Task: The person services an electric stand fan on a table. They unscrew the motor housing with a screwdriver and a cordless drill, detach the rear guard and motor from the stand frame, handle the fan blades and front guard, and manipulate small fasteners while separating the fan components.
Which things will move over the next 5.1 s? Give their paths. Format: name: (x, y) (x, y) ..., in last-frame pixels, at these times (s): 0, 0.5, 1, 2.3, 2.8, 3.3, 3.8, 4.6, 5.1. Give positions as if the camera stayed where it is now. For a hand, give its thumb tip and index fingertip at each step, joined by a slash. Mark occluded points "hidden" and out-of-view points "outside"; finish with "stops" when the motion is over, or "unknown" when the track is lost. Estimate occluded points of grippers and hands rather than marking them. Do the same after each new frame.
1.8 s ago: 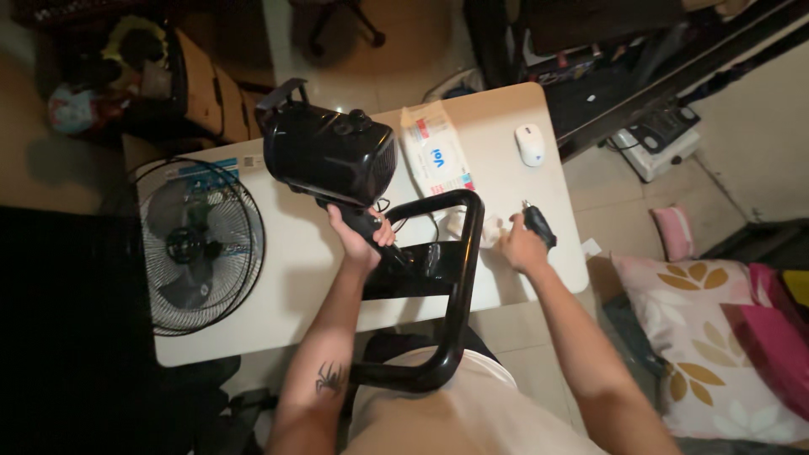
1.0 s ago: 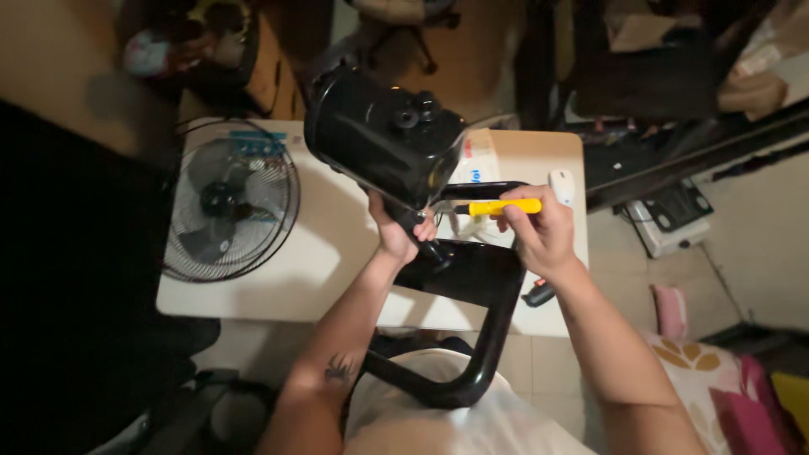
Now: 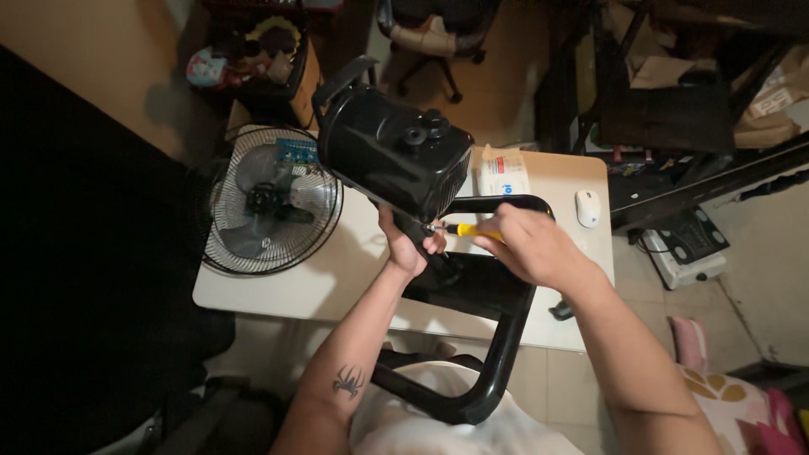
black fan motor on stand frame: (423, 238) (406, 231) (399, 235) (381, 229) (379, 222) (375, 218) (371, 222) (376, 221) (400, 216)
yellow screwdriver: (470, 230) (446, 226) (431, 227) (416, 225) (405, 217) (405, 215) (397, 219) (397, 212) (434, 205)
left hand: (377, 204)/(434, 231) (357, 201)/(417, 220) (355, 202)/(417, 216) (333, 199)/(394, 224) (332, 192)/(395, 207) (329, 188)/(391, 207) (325, 192)/(389, 208) (335, 190)/(385, 213) (360, 185)/(410, 210)
right hand: (477, 243)/(483, 229) (449, 238)/(456, 226) (440, 242)/(440, 230) (430, 242)/(432, 221) (412, 222)/(417, 214) (406, 229)/(420, 213) (409, 236)/(405, 215) (406, 232)/(407, 206) (435, 212)/(444, 199)

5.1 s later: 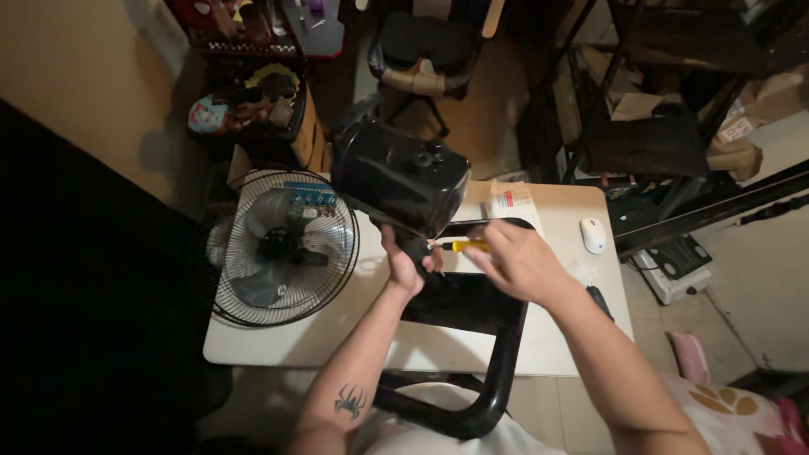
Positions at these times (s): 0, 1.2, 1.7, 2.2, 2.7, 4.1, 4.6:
black fan motor on stand frame: (420, 255) (456, 261) (461, 262) (461, 259) stops
yellow screwdriver: (466, 246) (518, 250) (531, 251) (525, 253) (521, 248) (504, 246) (512, 246)
left hand: (378, 227)/(429, 248) (415, 234)/(467, 251) (420, 235)/(473, 251) (420, 233)/(468, 253) (427, 227)/(473, 246) (447, 226)/(458, 250) (440, 228)/(460, 248)
right hand: (468, 253)/(476, 240) (526, 268)/(522, 256) (537, 265)/(537, 256) (539, 270)/(535, 250) (518, 251)/(523, 265) (507, 257)/(515, 252) (531, 255)/(512, 239)

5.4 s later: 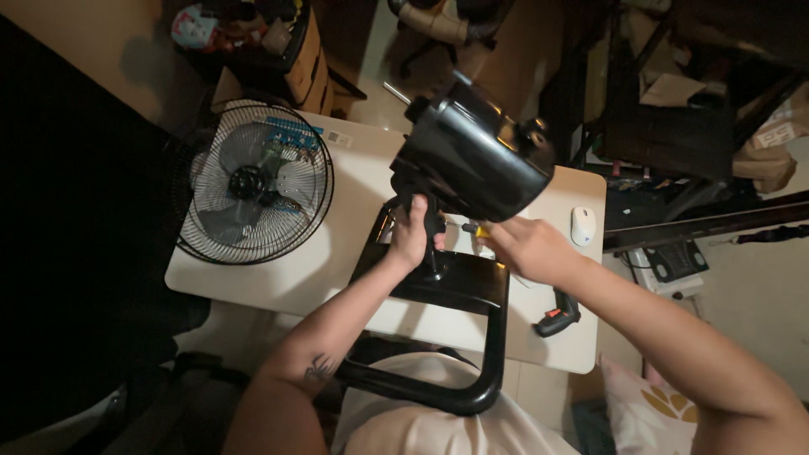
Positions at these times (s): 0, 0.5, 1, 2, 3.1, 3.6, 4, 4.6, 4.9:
black fan motor on stand frame: (435, 225) (438, 225) (436, 224) (432, 225) (418, 247) (433, 246) (447, 239) (434, 235) (435, 231)
yellow screwdriver: (482, 231) (486, 229) (477, 228) hidden (505, 278) stops
black cordless drill: (562, 312) (562, 312) (562, 312) (562, 312) (558, 307) (580, 295) (522, 249) (508, 242) (508, 240)
left hand: (419, 195)/(434, 215) (434, 197)/(441, 219) (433, 197)/(439, 218) (417, 191)/(435, 215) (427, 239)/(421, 234) (435, 226)/(439, 227) (426, 205)/(445, 217) (410, 203)/(432, 221) (410, 202)/(433, 217)
right hand: (486, 247)/(487, 232) (486, 241)/(504, 239) (477, 234)/(477, 221) (526, 214)/(517, 218) (548, 297)/(582, 308) (575, 293)/(572, 289) (524, 257)/(524, 259) (509, 248)/(505, 246) (510, 247)/(509, 248)

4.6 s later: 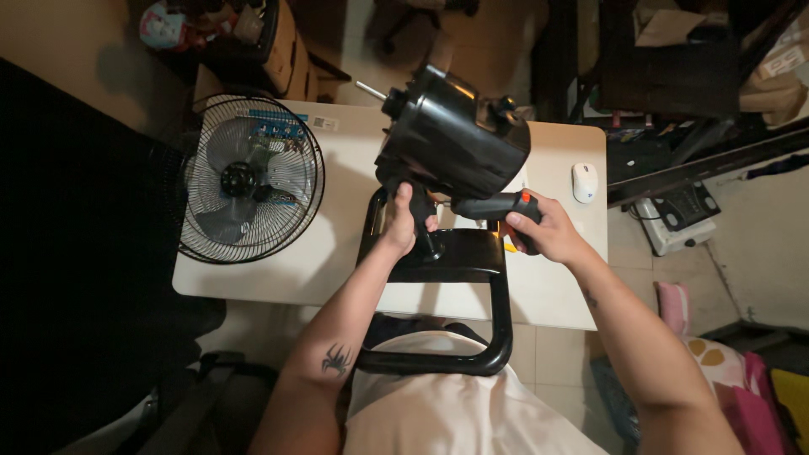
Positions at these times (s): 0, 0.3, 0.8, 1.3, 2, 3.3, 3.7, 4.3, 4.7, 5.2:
black cordless drill: (506, 209) (505, 206) (507, 197) (499, 197) (512, 201) (518, 206) (516, 214) (528, 222) (522, 216) (537, 201)
left hand: (402, 181)/(428, 197) (402, 180)/(427, 192) (410, 173)/(427, 189) (406, 174)/(425, 193) (416, 180)/(431, 196) (421, 181)/(434, 191) (411, 180)/(429, 193) (417, 183)/(436, 183) (415, 181)/(428, 192) (408, 182)/(423, 189)
right hand: (507, 215)/(504, 213) (508, 214)/(507, 215) (509, 204)/(510, 206) (503, 200)/(502, 206) (512, 210)/(518, 204) (521, 215)/(525, 213) (519, 189)/(513, 220) (526, 200)/(518, 220) (525, 188)/(523, 230) (533, 225)/(533, 196)

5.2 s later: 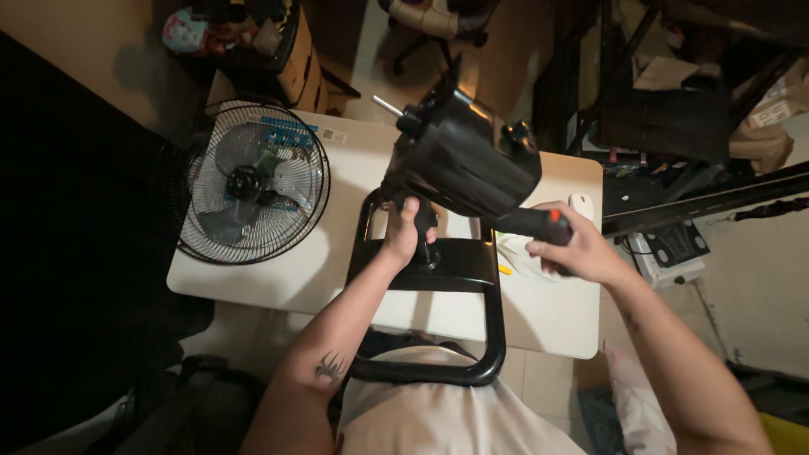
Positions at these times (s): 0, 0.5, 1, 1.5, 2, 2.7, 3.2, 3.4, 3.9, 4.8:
black fan motor on stand frame: (432, 217) (438, 221) (438, 219) (437, 218) (440, 218) (436, 216) (429, 217) (427, 214) (395, 227) (432, 222)
black cordless drill: (536, 225) (508, 235) (509, 229) (509, 230) (509, 230) (512, 218) (514, 230) (516, 217) (577, 270) (558, 286)
left hand: (413, 197)/(425, 206) (416, 198)/(434, 210) (415, 197)/(435, 210) (417, 199)/(434, 212) (420, 196)/(436, 210) (413, 194)/(431, 210) (412, 196)/(425, 211) (408, 189)/(423, 206) (376, 190)/(394, 205) (440, 195)/(438, 204)
right hand: (531, 248)/(532, 220) (506, 253)/(506, 234) (508, 245)/(502, 224) (513, 242)/(511, 214) (524, 231)/(514, 211) (507, 231)/(508, 230) (505, 212)/(504, 236) (508, 211)/(506, 225) (582, 244)/(574, 252) (492, 264)/(480, 267)

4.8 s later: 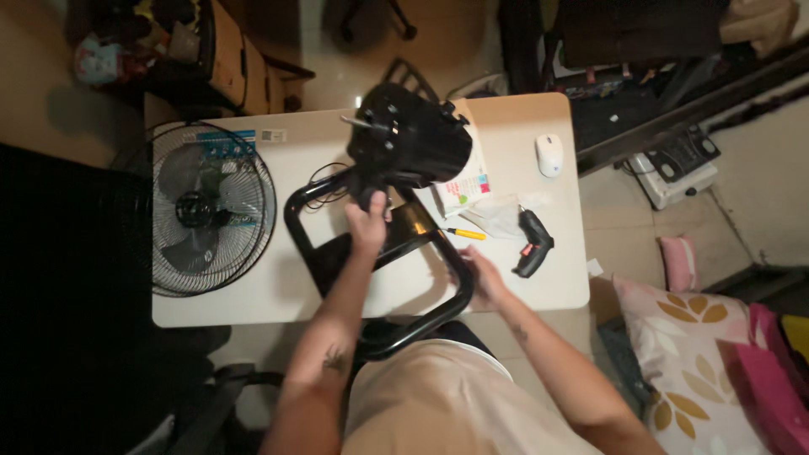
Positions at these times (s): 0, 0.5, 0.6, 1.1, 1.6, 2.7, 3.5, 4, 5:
black fan motor on stand frame: (386, 209) (367, 234) (362, 236) (350, 241) (369, 227) (370, 222) (369, 226) (361, 216) (361, 212)
left hand: (384, 180)/(387, 188) (384, 225)/(373, 207) (379, 228)/(369, 212) (366, 232)/(354, 220) (390, 210)/(369, 196) (315, 251)/(311, 246) (306, 211)/(306, 203) (346, 236)/(343, 217) (252, 249)/(252, 236)
right hand: (459, 237)/(449, 242) (427, 244)/(421, 241) (418, 237)/(414, 236) (435, 242)/(427, 223) (400, 238)/(401, 208) (349, 219)/(352, 198) (343, 221)/(350, 204) (339, 214)/(343, 203) (253, 220)/(254, 222)

